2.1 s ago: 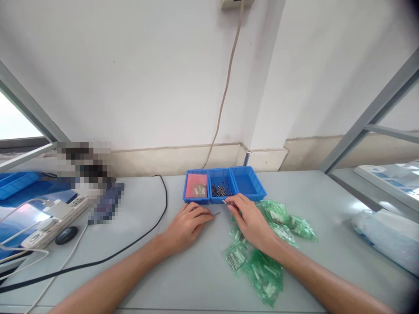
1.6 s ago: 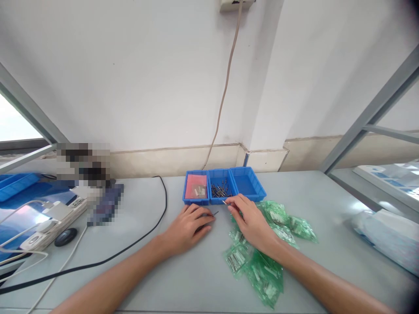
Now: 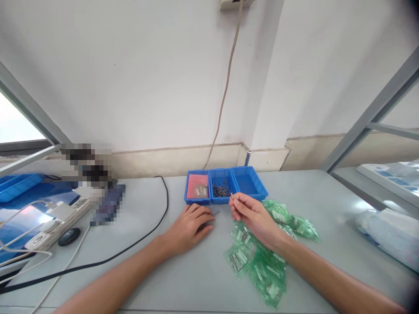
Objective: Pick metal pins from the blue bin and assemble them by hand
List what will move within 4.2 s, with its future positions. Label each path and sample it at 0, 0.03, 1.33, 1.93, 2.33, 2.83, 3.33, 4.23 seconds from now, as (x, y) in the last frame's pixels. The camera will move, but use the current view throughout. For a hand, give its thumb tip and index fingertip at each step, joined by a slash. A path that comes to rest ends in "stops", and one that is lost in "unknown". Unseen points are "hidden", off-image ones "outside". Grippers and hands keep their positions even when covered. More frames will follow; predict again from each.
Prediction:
right hand: (234, 199)/(232, 207) (234, 199)/(232, 207) (239, 200)/(238, 202) (236, 197)/(235, 200) (236, 195)/(237, 199) (236, 196)/(233, 200) (233, 197)/(231, 202) (231, 202)/(230, 205)

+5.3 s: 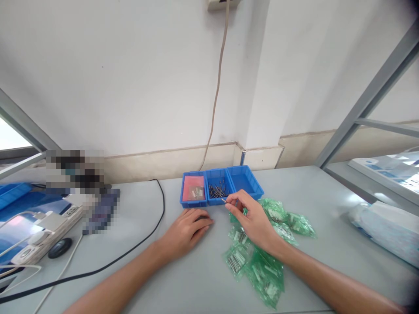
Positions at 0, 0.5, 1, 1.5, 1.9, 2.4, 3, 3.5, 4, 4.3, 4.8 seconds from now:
thin silver metal pin: (224, 201) (225, 198) (228, 193) (227, 194) (230, 195) (223, 203) (228, 194) (229, 195) (224, 200) (221, 204) (227, 198)

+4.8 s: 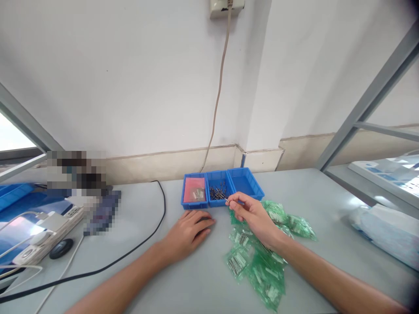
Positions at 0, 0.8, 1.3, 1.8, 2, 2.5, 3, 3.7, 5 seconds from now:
thin silver metal pin: (227, 200) (228, 197) (222, 206) (223, 206) (224, 202) (231, 196) (225, 206) (227, 195) (220, 212)
right hand: (229, 201)/(228, 204) (231, 198)/(229, 203) (226, 207)/(227, 210) (227, 207)/(228, 209) (228, 204)/(229, 207) (232, 200)/(231, 204) (229, 205)/(228, 207) (233, 196)/(231, 197) (228, 208)/(230, 218)

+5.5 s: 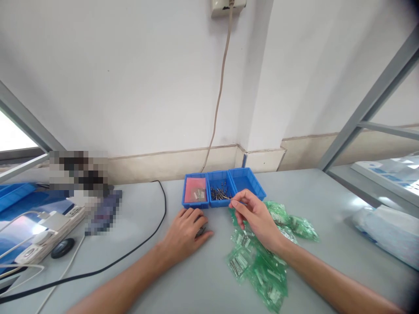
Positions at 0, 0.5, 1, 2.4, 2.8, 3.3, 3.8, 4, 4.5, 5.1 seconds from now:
thin silver metal pin: (228, 201) (227, 202) (231, 196) (234, 194) (239, 194) (239, 197) (238, 196) (235, 197) (229, 199) (235, 196)
left hand: (212, 231)/(206, 225) (206, 224)/(198, 225) (210, 229)/(202, 228) stops
right hand: (232, 199)/(236, 204) (229, 202)/(236, 209) (235, 199)/(241, 204) (238, 193)/(241, 208) (241, 190)/(250, 209) (241, 191)/(251, 209) (244, 194)/(247, 208) (240, 198)/(242, 206) (234, 202)/(237, 209) (237, 195)/(236, 203)

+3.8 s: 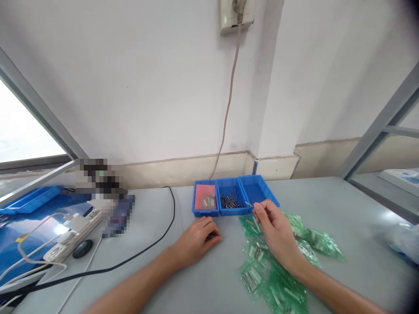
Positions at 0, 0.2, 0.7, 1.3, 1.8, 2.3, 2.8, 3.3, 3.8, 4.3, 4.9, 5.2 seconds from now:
thin silver metal pin: (249, 205) (247, 207) (240, 209) (246, 205) (240, 210) (242, 213) (241, 208) (238, 212) (237, 210) (238, 209) (235, 217) (233, 215)
right hand: (255, 204)/(259, 219) (252, 208)/(254, 216) (246, 211)/(249, 219) (249, 205)/(248, 213) (244, 213)/(245, 222) (243, 218)/(244, 222) (244, 214)/(245, 218) (241, 216)/(244, 219) (241, 217)/(242, 218) (241, 215)/(243, 217) (237, 220)/(240, 224) (237, 219)/(239, 222)

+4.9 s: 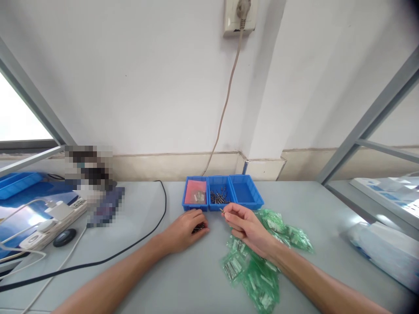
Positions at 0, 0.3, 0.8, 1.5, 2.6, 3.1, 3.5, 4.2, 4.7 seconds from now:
thin silver metal pin: (223, 210) (221, 209) (224, 203) (226, 201) (222, 208) (223, 208) (223, 207) (227, 204) (226, 205)
right hand: (224, 213)/(227, 217) (224, 212)/(226, 215) (228, 208)/(228, 211) (231, 203)/(228, 210) (224, 210)/(225, 215) (227, 210)/(224, 217) (227, 209)/(225, 216) (229, 206)/(229, 212) (228, 206)/(231, 212)

